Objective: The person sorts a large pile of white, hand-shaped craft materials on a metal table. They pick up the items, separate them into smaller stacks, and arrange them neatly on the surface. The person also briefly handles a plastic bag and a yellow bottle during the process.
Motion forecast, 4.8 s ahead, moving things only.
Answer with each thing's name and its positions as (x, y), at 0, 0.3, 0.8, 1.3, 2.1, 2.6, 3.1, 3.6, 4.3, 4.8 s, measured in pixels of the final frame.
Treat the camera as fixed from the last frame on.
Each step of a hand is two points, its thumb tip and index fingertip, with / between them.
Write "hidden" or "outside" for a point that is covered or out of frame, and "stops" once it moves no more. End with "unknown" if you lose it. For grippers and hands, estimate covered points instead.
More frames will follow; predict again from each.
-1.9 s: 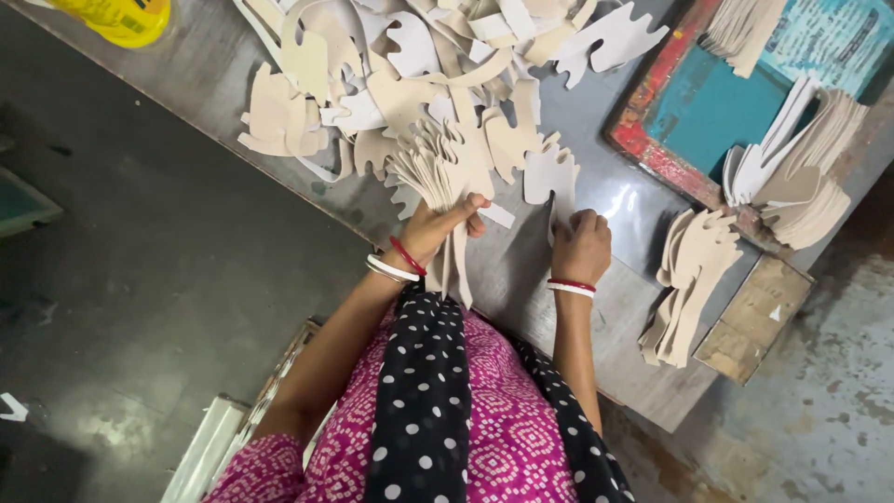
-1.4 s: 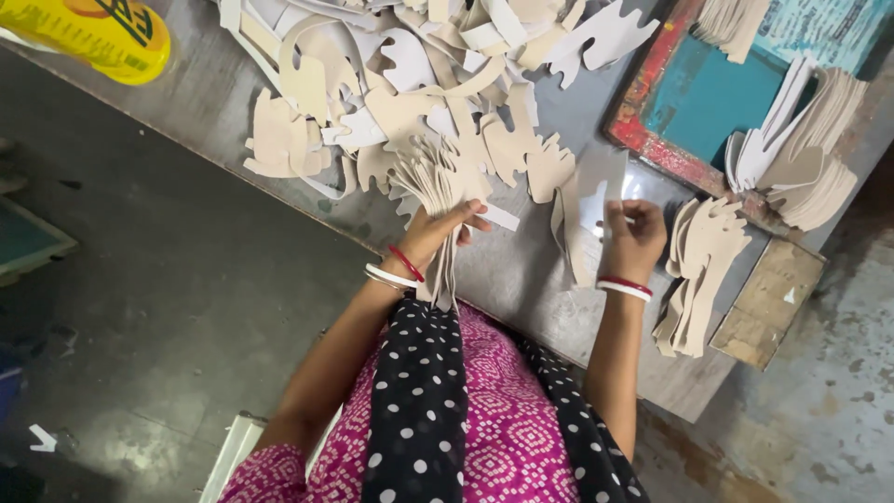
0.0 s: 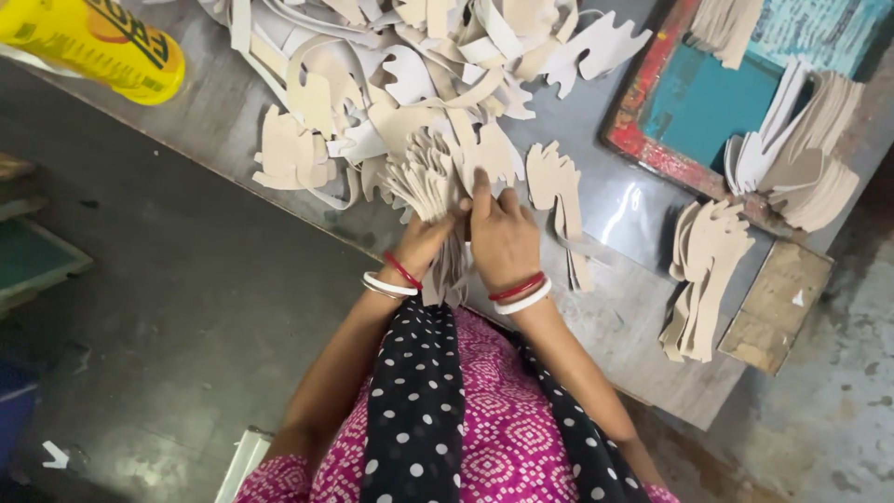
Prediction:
fanned bundle of beige cutouts: (433, 189) (433, 196) (401, 159) (417, 161) (424, 178) (418, 176) (430, 188) (456, 182) (392, 181) (580, 163)
white hand-shaped cutout: (464, 175) (448, 165) hidden hidden hidden hidden hidden hidden hidden hidden
beige hand-shaped cutout: (552, 176) (552, 176) (552, 176) (546, 164) (587, 174) (715, 213) (727, 228) (727, 228) hidden hidden
white hand-shaped cutout: hidden hidden hidden hidden (537, 162) (537, 162) (542, 174) (488, 154) hidden hidden
beige hand-shaped cutout: hidden hidden hidden hidden hidden hidden hidden (567, 180) (567, 180) (718, 217)
left hand: (457, 211)/(463, 194) (455, 202)/(463, 187) (414, 152)/(431, 163) (454, 173)/(457, 178) (457, 192)/(459, 198) (450, 194)/(453, 200) (465, 207)/(464, 205) (477, 184)/(494, 190) (428, 185)/(428, 186) (610, 192)/(606, 194)
right hand: (478, 209)/(486, 165) (468, 226)/(468, 181) (512, 260)/(499, 235) (564, 211)/(572, 200) (601, 211)/(604, 203) (702, 248)/(713, 244) (556, 217)/(570, 210) (497, 245)/(490, 213) (612, 231)/(617, 220) (700, 267)/(701, 248)

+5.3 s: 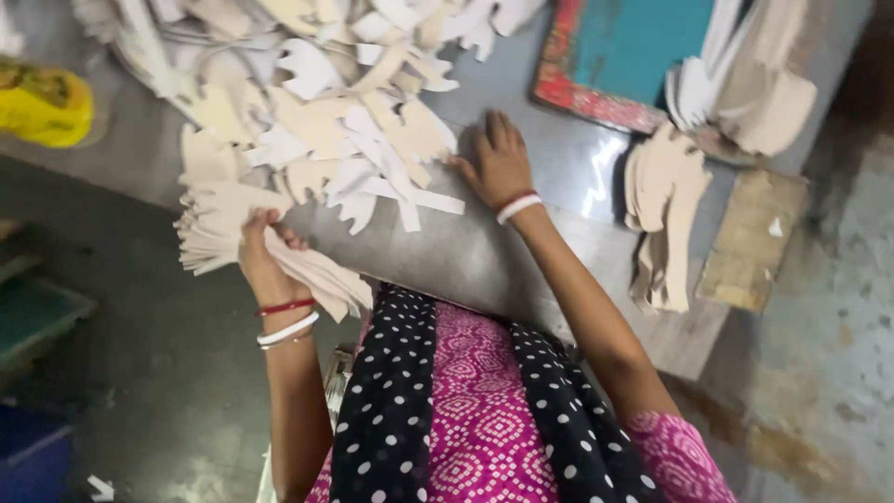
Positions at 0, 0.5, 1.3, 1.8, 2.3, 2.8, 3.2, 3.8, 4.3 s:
fanned bundle of beige cutouts: (240, 228) (247, 253) (291, 209) (301, 200) (333, 197) (339, 198) (340, 195) (332, 198) (309, 216)
beige hand-shaped cutout: (423, 133) (425, 133) (528, 131) (484, 149) (513, 168) (521, 169) (569, 165) (659, 189) (659, 189)
white hand-shaped cutout: hidden hidden (465, 121) (451, 160) (451, 160) (451, 160) (451, 160) (470, 175) (251, 187)
left hand: (260, 214)/(275, 215) (264, 240)/(280, 243) (315, 205)/(329, 210) (331, 199)/(342, 203) (359, 199)/(368, 204) (368, 200)/(375, 203) (369, 198)/(374, 200) (371, 203)/(369, 202) (334, 211)/(348, 204)
right hand: (458, 160)/(477, 131) (427, 149)/(453, 116) (539, 146)/(555, 144) (519, 177)/(515, 152) (547, 202)/(545, 186) (541, 205)/(548, 194) (589, 192)/(590, 180) (532, 193)/(552, 178) (404, 201)/(388, 184)

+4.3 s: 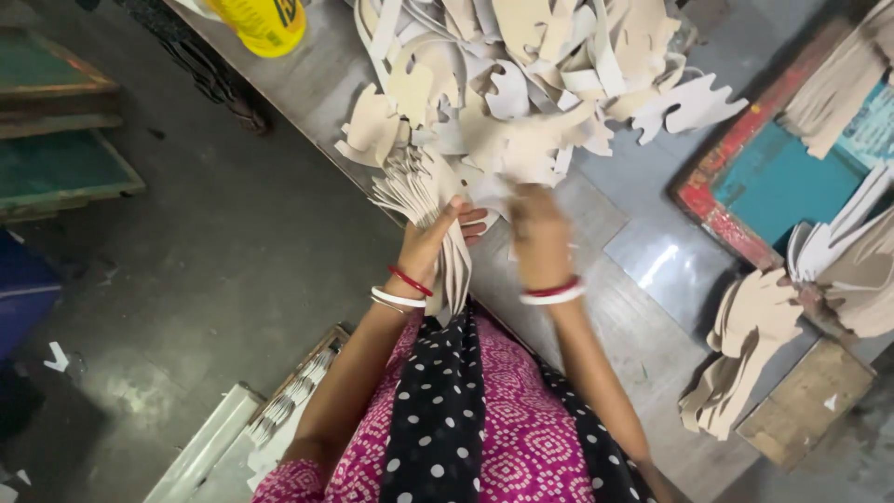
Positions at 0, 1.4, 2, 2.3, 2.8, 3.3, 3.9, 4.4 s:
fanned bundle of beige cutouts: (426, 198) (333, 171) (355, 163) (347, 164) (350, 163) (367, 178) (372, 184) (282, 196)
tangled clump of cutouts: hidden (646, 66) (658, 38) (664, 54) (842, 83) (627, 210) (605, 237) (571, 215)
left hand: (454, 202)/(462, 201) (359, 162)/(362, 173) (383, 162)/(384, 168) (383, 166)/(388, 170) (383, 162)/(384, 176) (393, 175)/(395, 190) (400, 189)/(403, 195) (321, 192)/(327, 195)
right hand: (519, 217)/(513, 197) (620, 98)/(663, 98) (627, 79)/(646, 73) (655, 77)/(688, 60) (827, 111)/(862, 62) (647, 158)/(652, 115) (593, 203)/(614, 170) (627, 170)/(634, 146)

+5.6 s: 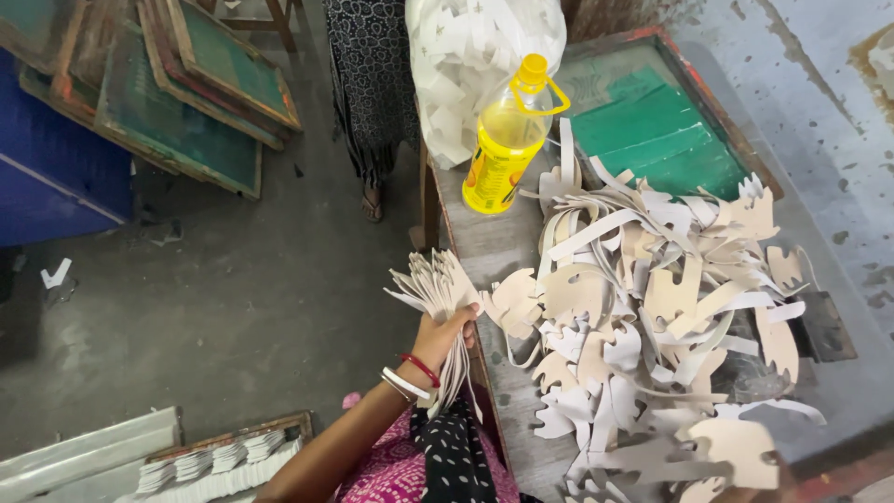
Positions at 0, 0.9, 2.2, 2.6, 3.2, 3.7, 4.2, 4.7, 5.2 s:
fanned bundle of beige cutouts: (443, 293) (439, 297) (461, 305) (474, 321) (477, 305) (515, 339) (578, 375) (571, 345) (535, 318)
tangled clump of cutouts: hidden (797, 437) (695, 473) (695, 473) (695, 473) outside outside outside (737, 497)
beige hand-shaped cutout: hidden hidden hidden hidden hidden outside (802, 498) (589, 336) hidden
left hand: (474, 309)/(474, 315) (470, 310)/(470, 315) (491, 321)/(488, 329) (495, 332)/(513, 340) (497, 319)/(496, 321) (529, 367)/(527, 362) (597, 417)/(597, 413) (590, 372)/(591, 374) (553, 344)/(545, 331)

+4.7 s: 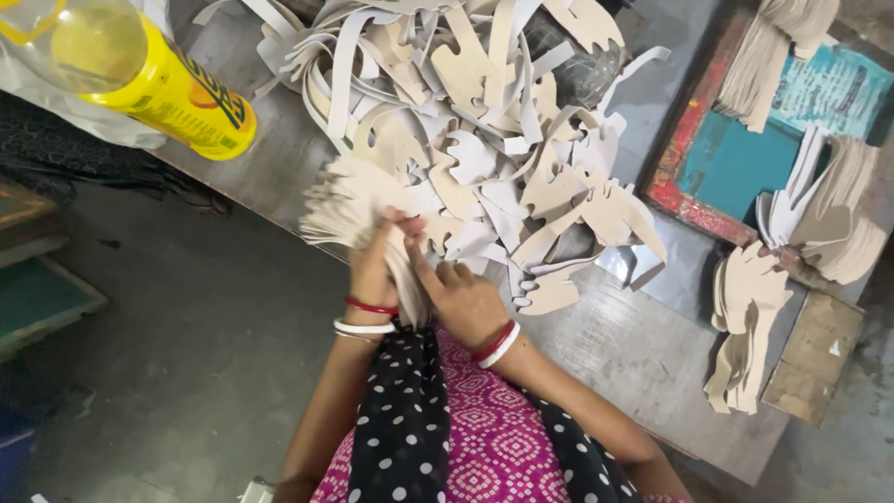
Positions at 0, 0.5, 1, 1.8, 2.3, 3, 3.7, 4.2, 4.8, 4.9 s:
fanned bundle of beige cutouts: (363, 212) (305, 223) (412, 228) (297, 230) (373, 233) (390, 228) (776, 205) (769, 244) (799, 233) (826, 214)
tangled clump of cutouts: (594, 210) (578, 197) (552, 181) stops
beige hand-shaped cutout: hidden hidden hidden (508, 171) (384, 222) (469, 227) hidden hidden hidden hidden
left hand: (395, 218)/(404, 217) (338, 228)/(330, 223) (435, 242)/(444, 238) (325, 235)/(324, 233) (384, 249)/(394, 227) (439, 258)/(434, 249) (743, 262)/(725, 247) (735, 263)/(735, 258) (767, 256)/(762, 243) (794, 243)/(781, 222)
right hand: (440, 292)/(416, 248) (579, 212)/(589, 211) (518, 245)/(515, 228) (503, 193)/(505, 173) (437, 245)/(427, 236) (499, 249)/(490, 245) (732, 274)/(727, 276) (735, 285)/(743, 291) (762, 382)/(768, 391) (798, 376)/(799, 387)

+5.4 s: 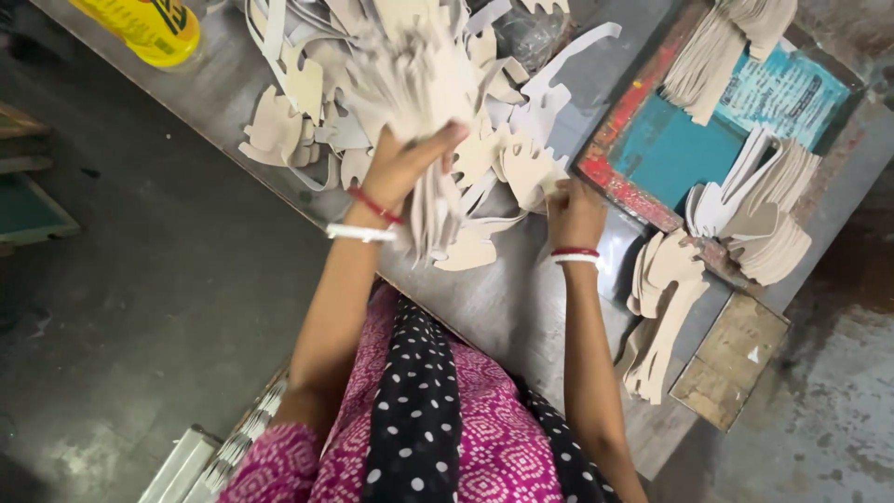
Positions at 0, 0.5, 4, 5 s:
fanned bundle of beige cutouts: (419, 98) (432, 139) (296, 192) (294, 184)
beige hand-shaped cutout: (535, 173) (561, 171) hidden hidden
left hand: (465, 135)/(464, 124) (464, 177)/(466, 175) (342, 226)/(343, 215) (340, 201)/(340, 206)
right hand: (551, 198)/(564, 187) (585, 200)/(591, 194) unknown

